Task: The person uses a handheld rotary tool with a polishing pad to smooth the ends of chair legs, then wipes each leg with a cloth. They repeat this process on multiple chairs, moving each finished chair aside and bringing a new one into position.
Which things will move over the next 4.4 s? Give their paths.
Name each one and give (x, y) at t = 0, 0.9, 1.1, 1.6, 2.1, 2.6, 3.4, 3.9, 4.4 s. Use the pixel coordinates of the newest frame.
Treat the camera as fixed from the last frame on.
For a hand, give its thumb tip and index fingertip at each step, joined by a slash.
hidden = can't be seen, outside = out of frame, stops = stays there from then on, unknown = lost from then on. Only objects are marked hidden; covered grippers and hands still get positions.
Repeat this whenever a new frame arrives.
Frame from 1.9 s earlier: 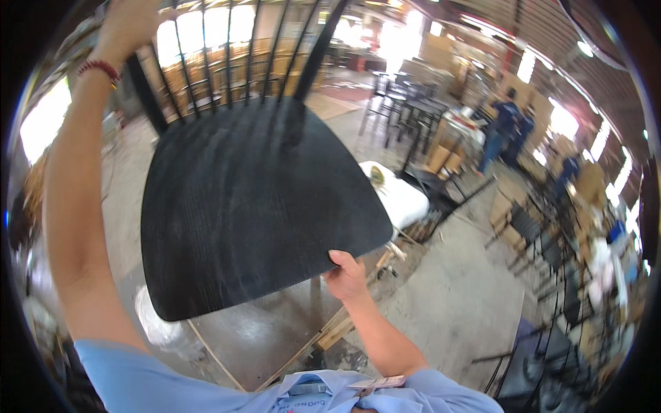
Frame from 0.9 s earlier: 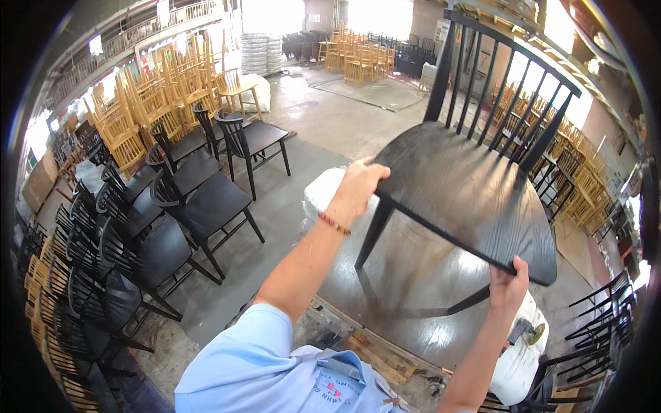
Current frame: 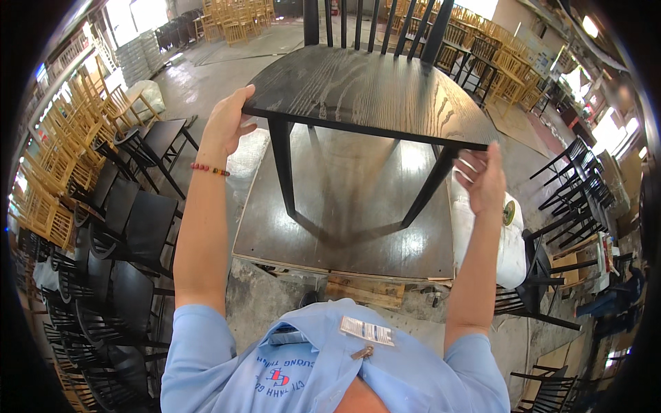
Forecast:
black spindle-back chair: (367, 93) (362, 95) (382, 92) (535, 187) stops
black spindle-back chair: (534, 274) (534, 274) (534, 274) (534, 274) (534, 274) (534, 274) (542, 281) (580, 318) (560, 387)
left hand: (247, 87)/(254, 94) (243, 88)/(250, 99) (236, 95)/(244, 104) (348, 301)/(347, 298) (461, 350)/(456, 344) (530, 353)/(527, 352) (583, 283)/(582, 281) unknown
right hand: (487, 139)/(466, 148) (493, 135)/(482, 144) (488, 140)/(474, 152) (394, 377)/(392, 380) (417, 390)/(411, 390) outside (479, 406)/(475, 405) (523, 390)/(511, 389) outside

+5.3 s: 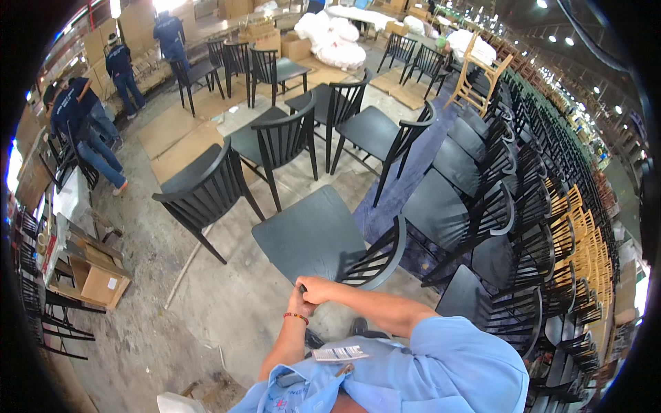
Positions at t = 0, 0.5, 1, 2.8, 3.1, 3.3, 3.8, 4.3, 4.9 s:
black spindle-back chair: (315, 237) (315, 240) (335, 184) stops
left hand: (297, 276)/(313, 275) (306, 297)/(304, 296) (324, 221)/(320, 222) (318, 409)/(317, 408) outside outside outside outside unknown
right hand: (300, 298)/(295, 286) (387, 236)/(385, 231) (388, 160)/(384, 160) (343, 300)/(349, 307) (285, 330)/(284, 326) (299, 390)/(298, 386) outside unknown

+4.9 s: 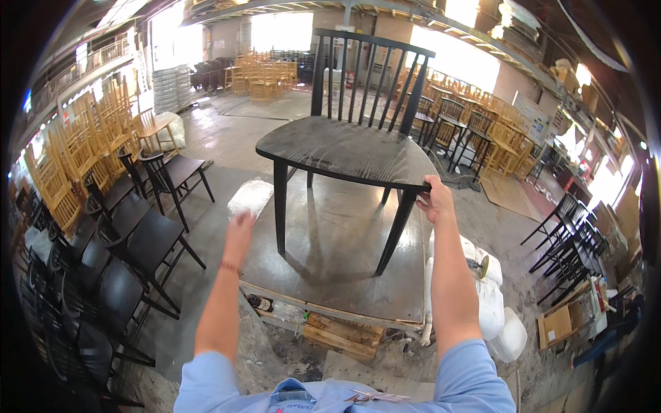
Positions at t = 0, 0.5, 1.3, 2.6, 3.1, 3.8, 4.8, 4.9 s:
black spindle-back chair: (346, 150) (340, 156) (421, 264) (544, 339) (512, 330) stops
left hand: (254, 216)/(254, 218) (255, 152)/(259, 153) (277, 217)/(294, 219) (602, 307)/(601, 305) (519, 327)/(522, 322) (510, 336)/(513, 329) (434, 305)/(428, 300) (438, 303)/(430, 297)
right hand: (431, 176)/(428, 179) (432, 196)/(428, 192) (639, 223)/(621, 204) outside outside (548, 362)/(548, 360) outside outside

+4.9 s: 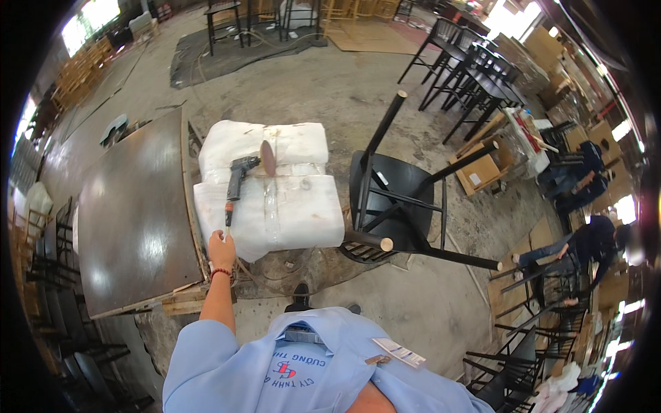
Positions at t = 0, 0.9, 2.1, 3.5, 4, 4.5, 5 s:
rolled beige cloth: hidden (215, 269) (403, 241) (405, 224) (506, 270) (516, 264) (512, 272)
left hand: (228, 235)/(219, 230) (221, 278)/(214, 280) (389, 247)/(385, 232) (387, 248)/(383, 234) (386, 247)/(381, 240) (380, 244)/(375, 240) (381, 251)/(376, 247)
right hand: (389, 335)/(388, 337) (396, 316)/(395, 315) (391, 252)/(397, 234) (393, 240)/(404, 217) (494, 267)/(497, 268) (507, 262)/(511, 267) (504, 269)/(509, 271)

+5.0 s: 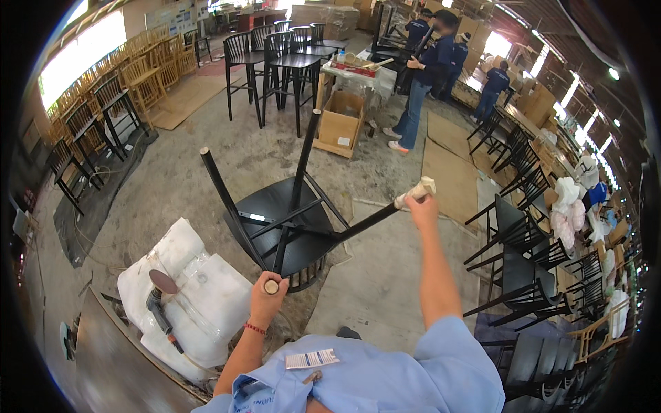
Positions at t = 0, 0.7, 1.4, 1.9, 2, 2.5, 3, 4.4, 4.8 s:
black spindle-back chair: (284, 225) (281, 230) (283, 231) (284, 230) (284, 229) (283, 228) (279, 239) (280, 224) (280, 224)
rolled beige cloth: (417, 192) (356, 103) (327, 94) (313, 91) (286, 95) (196, 120) (207, 121) (202, 395) (205, 391)
left hand: (286, 283)/(279, 283) (284, 296)/(276, 294) (283, 299)/(273, 297) (286, 296)/(277, 295) (285, 293)/(277, 293) (287, 289)/(278, 290) (283, 302)/(272, 296) (217, 389)/(212, 399) (216, 387)/(214, 401)
right hand: (406, 197)/(414, 194) (347, 109)/(356, 109) (319, 102)/(325, 101) (307, 99)/(313, 96) (281, 105)/(285, 102) (196, 136)/(200, 128) (204, 139)/(206, 132) (338, 285)/(337, 282) (379, 305)/(377, 302)

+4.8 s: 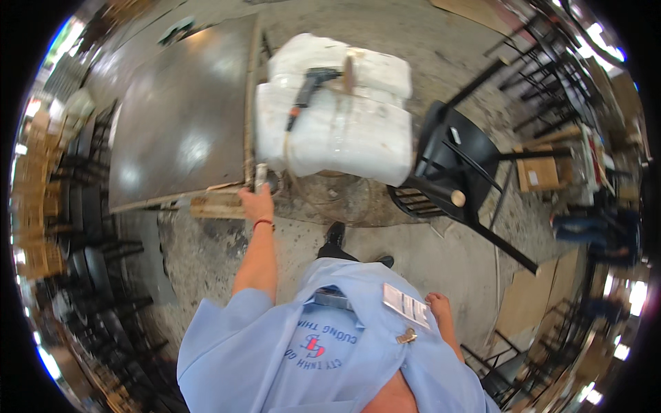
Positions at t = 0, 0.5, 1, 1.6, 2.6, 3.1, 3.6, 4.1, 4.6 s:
black spindle-back chair: (454, 163) (454, 163) (461, 167) (470, 173) (540, 208) (575, 303) (563, 340) (545, 338) (543, 338)
rolled beige cloth: (260, 177) (280, 196) (296, 200) (296, 200) hidden hidden hidden hidden hidden
left hand: (266, 182)/(246, 187) (281, 201)/(248, 197) (480, 259)/(484, 236) (504, 258)/(509, 251) unknown
right hand: (428, 295)/(427, 291) (442, 334)/(439, 332) (398, 354)/(396, 354) (477, 341)/(474, 341) (545, 304)/(540, 292) (582, 347)/(582, 342) (559, 327)/(561, 324) (536, 328)/(541, 325) (533, 330)/(537, 329)

